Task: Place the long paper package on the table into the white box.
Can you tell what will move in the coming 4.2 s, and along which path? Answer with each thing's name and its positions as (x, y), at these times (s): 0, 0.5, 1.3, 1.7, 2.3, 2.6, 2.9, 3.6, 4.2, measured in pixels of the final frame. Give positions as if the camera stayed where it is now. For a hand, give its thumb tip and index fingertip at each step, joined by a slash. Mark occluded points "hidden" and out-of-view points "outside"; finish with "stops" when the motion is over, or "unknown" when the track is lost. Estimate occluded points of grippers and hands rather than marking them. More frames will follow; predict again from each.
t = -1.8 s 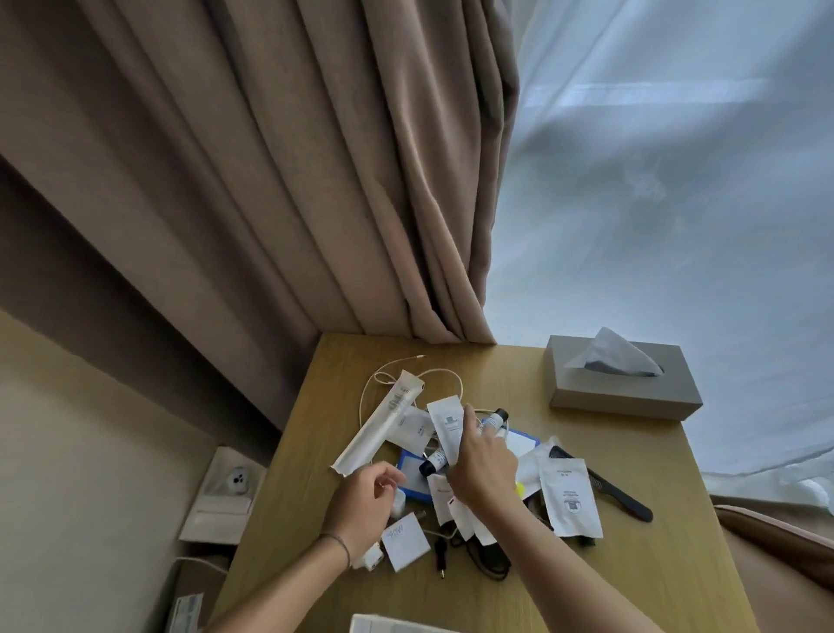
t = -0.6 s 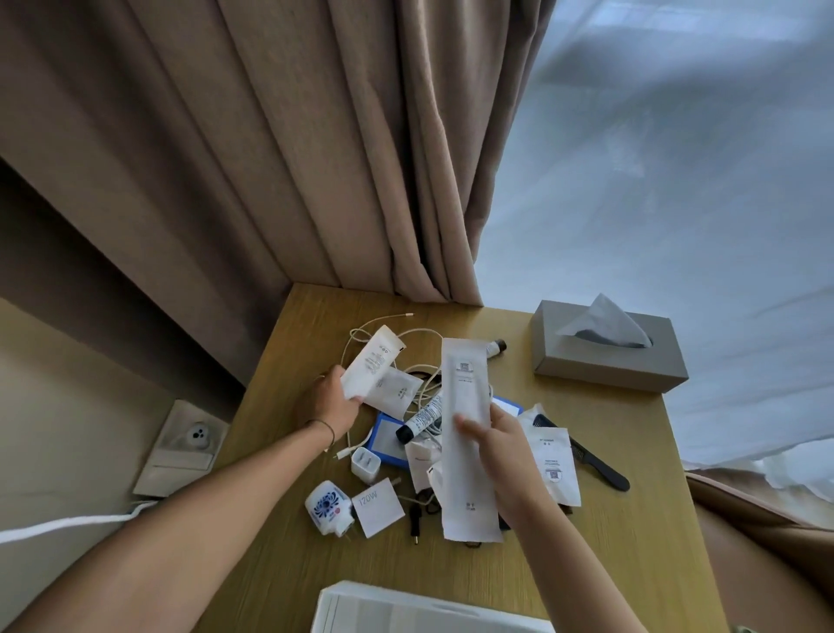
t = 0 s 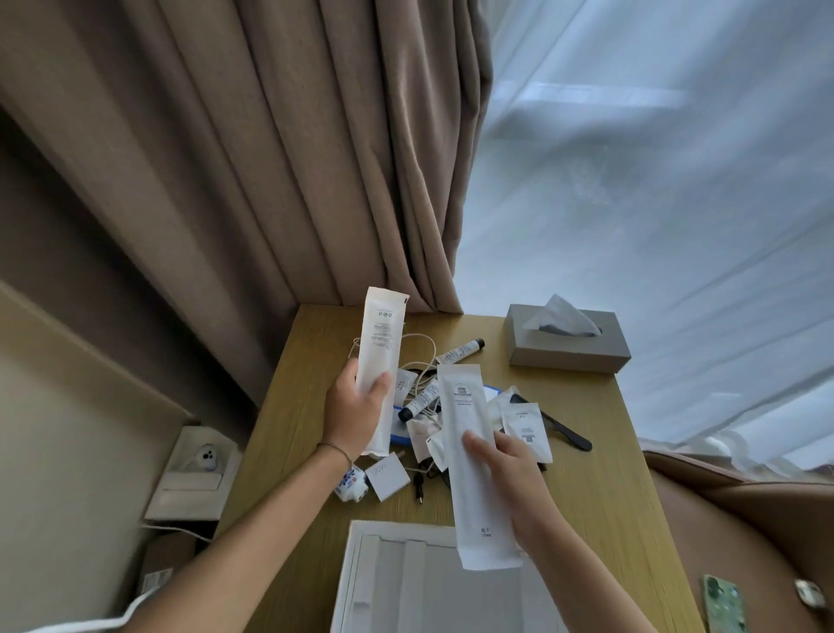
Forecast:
long white paper package with logo: (474, 466) (467, 592) outside outside outside stops
long white paper package with text: (378, 372) (375, 461) (354, 553) (400, 622) outside outside stops
long translucent white package: (500, 405) (500, 405) (500, 405) (500, 405) (500, 405) (500, 405) (500, 405) (500, 405) (480, 415)
left hand: (386, 373)/(380, 364) (383, 467)/(382, 452) (362, 561)/(365, 544) (407, 628)/(415, 602) outside outside outside (452, 543)/(469, 533) (420, 473)/(440, 466)
right hand: (462, 436)/(452, 446) (462, 568)/(454, 567) outside outside (518, 625)/outside (524, 627)/outside (525, 625)/outside (528, 484)/(518, 488) (496, 427)/(474, 399)

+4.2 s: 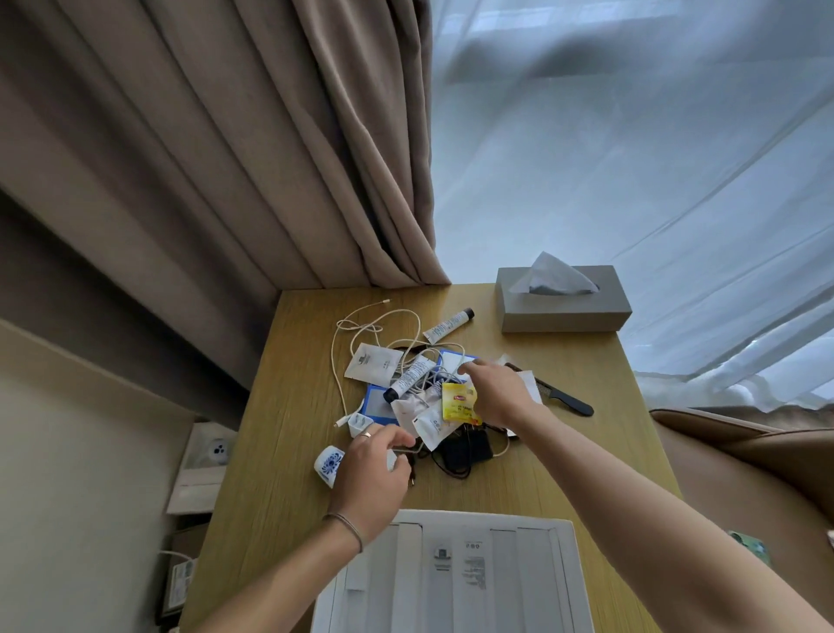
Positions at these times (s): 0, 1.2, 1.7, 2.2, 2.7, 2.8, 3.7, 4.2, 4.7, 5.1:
long translucent white package: (472, 388) (585, 416) (625, 454) (627, 466) (544, 594) (524, 616) outside (499, 627) outside outside
small white sachet: (528, 389) (538, 468) (551, 454) (530, 423) (440, 502) (422, 520) (398, 593) (424, 605) (453, 576) (453, 585)
left hand: (398, 456)/(417, 447) (538, 459)/(532, 433) (546, 460)/(559, 409) (541, 427)/(535, 426) (447, 508)/(440, 485) (429, 524)/(422, 500) (400, 588)/(399, 565) (421, 601)/(417, 558) (440, 555)/(434, 530) (434, 572)/(445, 542)
right hand: (485, 399)/(462, 372) (573, 419)/(578, 411) (607, 459)/(614, 435) (608, 445)/(607, 447) (524, 560)/(527, 538) (509, 578)/(510, 558) (521, 613)/(510, 617) outside/(489, 618) (518, 623)/(514, 630) (488, 543)/(480, 543)

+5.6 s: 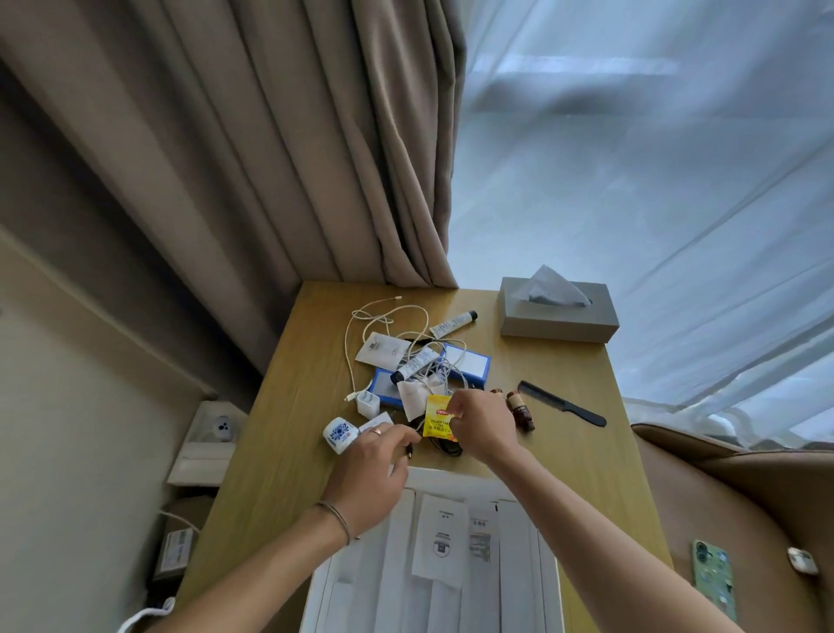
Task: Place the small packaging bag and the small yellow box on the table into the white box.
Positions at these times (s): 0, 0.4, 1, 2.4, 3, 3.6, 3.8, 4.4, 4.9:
yellow tea bag packet: (439, 416) (431, 412) (457, 391) (433, 552) (420, 629) (412, 626) stops
translucent pouch with striped edge: (414, 397) (414, 397) (415, 399) (379, 434) (387, 499) (445, 559) (458, 597) (448, 618) (448, 618)
left hand: (403, 453)/(421, 437) (387, 437)/(402, 425) (398, 401)/(399, 388) (349, 420)/(353, 415) (385, 517)/(381, 478) (447, 572)/(453, 516) (461, 595)/(465, 573) (472, 565)/(481, 541) (480, 451)/(493, 425)
right hand: (461, 417)/(447, 407) (438, 428)/(445, 389) (447, 391)/(450, 389) (437, 544)/(440, 558) (437, 613)/(445, 603) (504, 565)/(514, 595) (510, 558)/(518, 582) (498, 520)/(499, 544) (527, 419)/(524, 413)

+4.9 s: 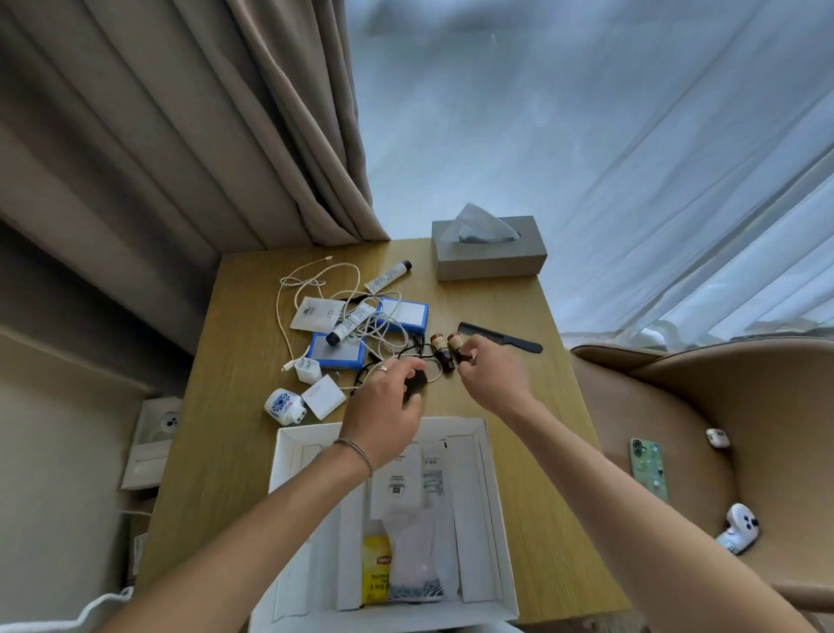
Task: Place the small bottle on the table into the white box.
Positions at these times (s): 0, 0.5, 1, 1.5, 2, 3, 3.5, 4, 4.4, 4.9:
small brown bottle: (459, 346) (455, 343) (471, 348) (496, 354) (505, 368) (442, 534) (451, 565) (453, 557) stops
small brown bottle: (442, 352) (442, 352) (445, 352) (445, 364) (461, 353) (395, 466) (394, 502) (438, 545) (427, 564) (428, 559)
left hand: (415, 393)/(426, 366) (424, 377)/(430, 356) (434, 342)/(441, 331) (454, 341)/(441, 336) (471, 339)/(465, 336) (397, 448)/(394, 441) (397, 485)/(394, 474) (448, 529)/(441, 517) (433, 537)/(423, 523) (421, 485)/(426, 475)
right hand: (461, 356)/(459, 351) (461, 349)/(457, 327) (471, 331)/(470, 329) (499, 339)/(498, 336) (507, 349)/(504, 350) (422, 517)/(435, 499) (437, 515)/(437, 526) (452, 466)/(439, 455) (453, 467)/(435, 456) (442, 450)/(427, 448)

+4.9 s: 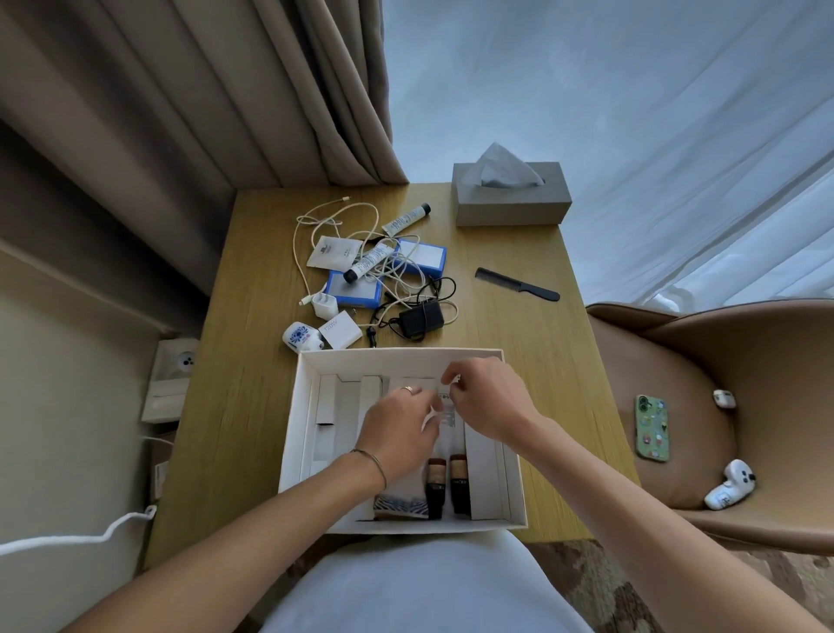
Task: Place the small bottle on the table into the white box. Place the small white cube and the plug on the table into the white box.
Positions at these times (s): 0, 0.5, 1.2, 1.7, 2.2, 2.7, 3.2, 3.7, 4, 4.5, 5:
white square charger block: (340, 330) (340, 330) (336, 336) (338, 325) (343, 306) (341, 373) (352, 396) (345, 390) stops
white plug with blue pattern: (302, 338) (302, 338) (304, 337) (311, 343) (323, 351) (301, 337) (277, 350) (273, 361) (285, 365) (349, 383) (347, 460)
left hand: (437, 410)/(442, 402) (377, 336)/(386, 328) (282, 336)/(289, 328) (284, 343)/(299, 315) (307, 358)/(317, 331) (303, 338)/(296, 336) (285, 351)/(274, 352) (286, 360)/(266, 368) (305, 366)/(279, 369) (345, 385)/(336, 358) (279, 353)/(286, 348)
right hand: (459, 379)/(444, 378) (422, 310)/(403, 310) (346, 331)/(321, 313) (335, 338)/(329, 306) (313, 312)/(327, 297) (335, 380)/(326, 371) (348, 402)/(356, 394) (333, 396)/(354, 385) (345, 393)/(355, 384) (340, 384)/(345, 395) (332, 446)/(359, 452)

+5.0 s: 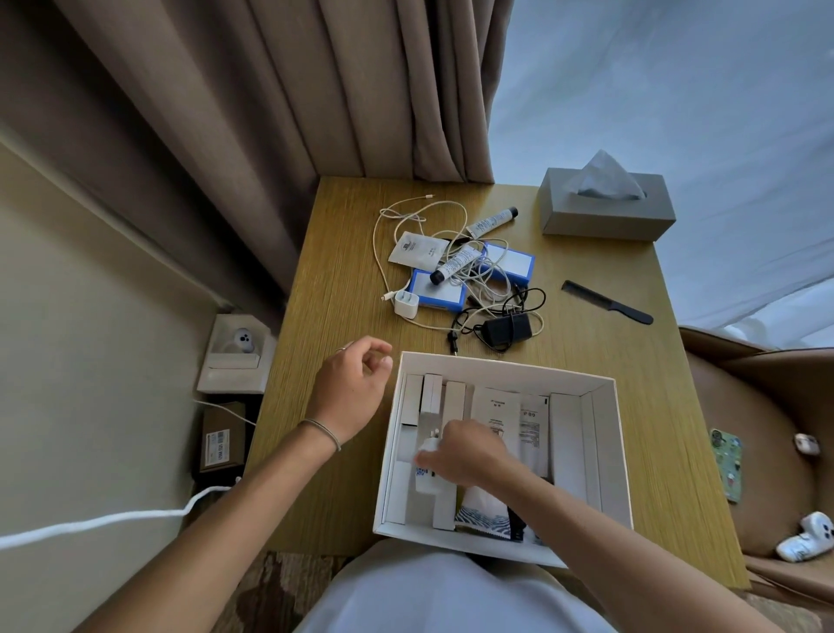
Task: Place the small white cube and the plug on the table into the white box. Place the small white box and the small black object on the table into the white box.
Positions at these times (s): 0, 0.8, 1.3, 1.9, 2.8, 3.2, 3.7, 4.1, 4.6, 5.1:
white plug with blue pattern: (429, 467) (428, 442) (428, 446) (427, 451) (426, 449) (426, 449) (426, 449) (426, 449) (426, 449) hidden
small white cube charger: (405, 304) (405, 304) (405, 304) (405, 304) (414, 293) (410, 306) (398, 298) (389, 306) (427, 366) (443, 473)
white tube with black cap: (456, 264) (456, 264) (456, 264) (456, 264) (456, 264) (456, 264) (443, 271) (441, 259) (443, 270) (482, 353)
left hand: (385, 356)/(390, 351) (381, 361)/(387, 350) (386, 363)/(392, 352) (386, 350)/(394, 340) (398, 300)/(420, 289) (405, 306)/(413, 292) (395, 294)/(398, 280) (386, 297)/(386, 277) (433, 365)/(425, 351) (453, 481)/(451, 459)
right hand: (418, 452)/(448, 464) (416, 451)/(445, 449) (423, 431)/(450, 462) (430, 424)/(449, 451) (456, 284)/(459, 294) (466, 273)/(459, 267) (460, 278)/(447, 261) (444, 269)/(442, 260) (437, 281)/(443, 262) (475, 366)/(482, 356)

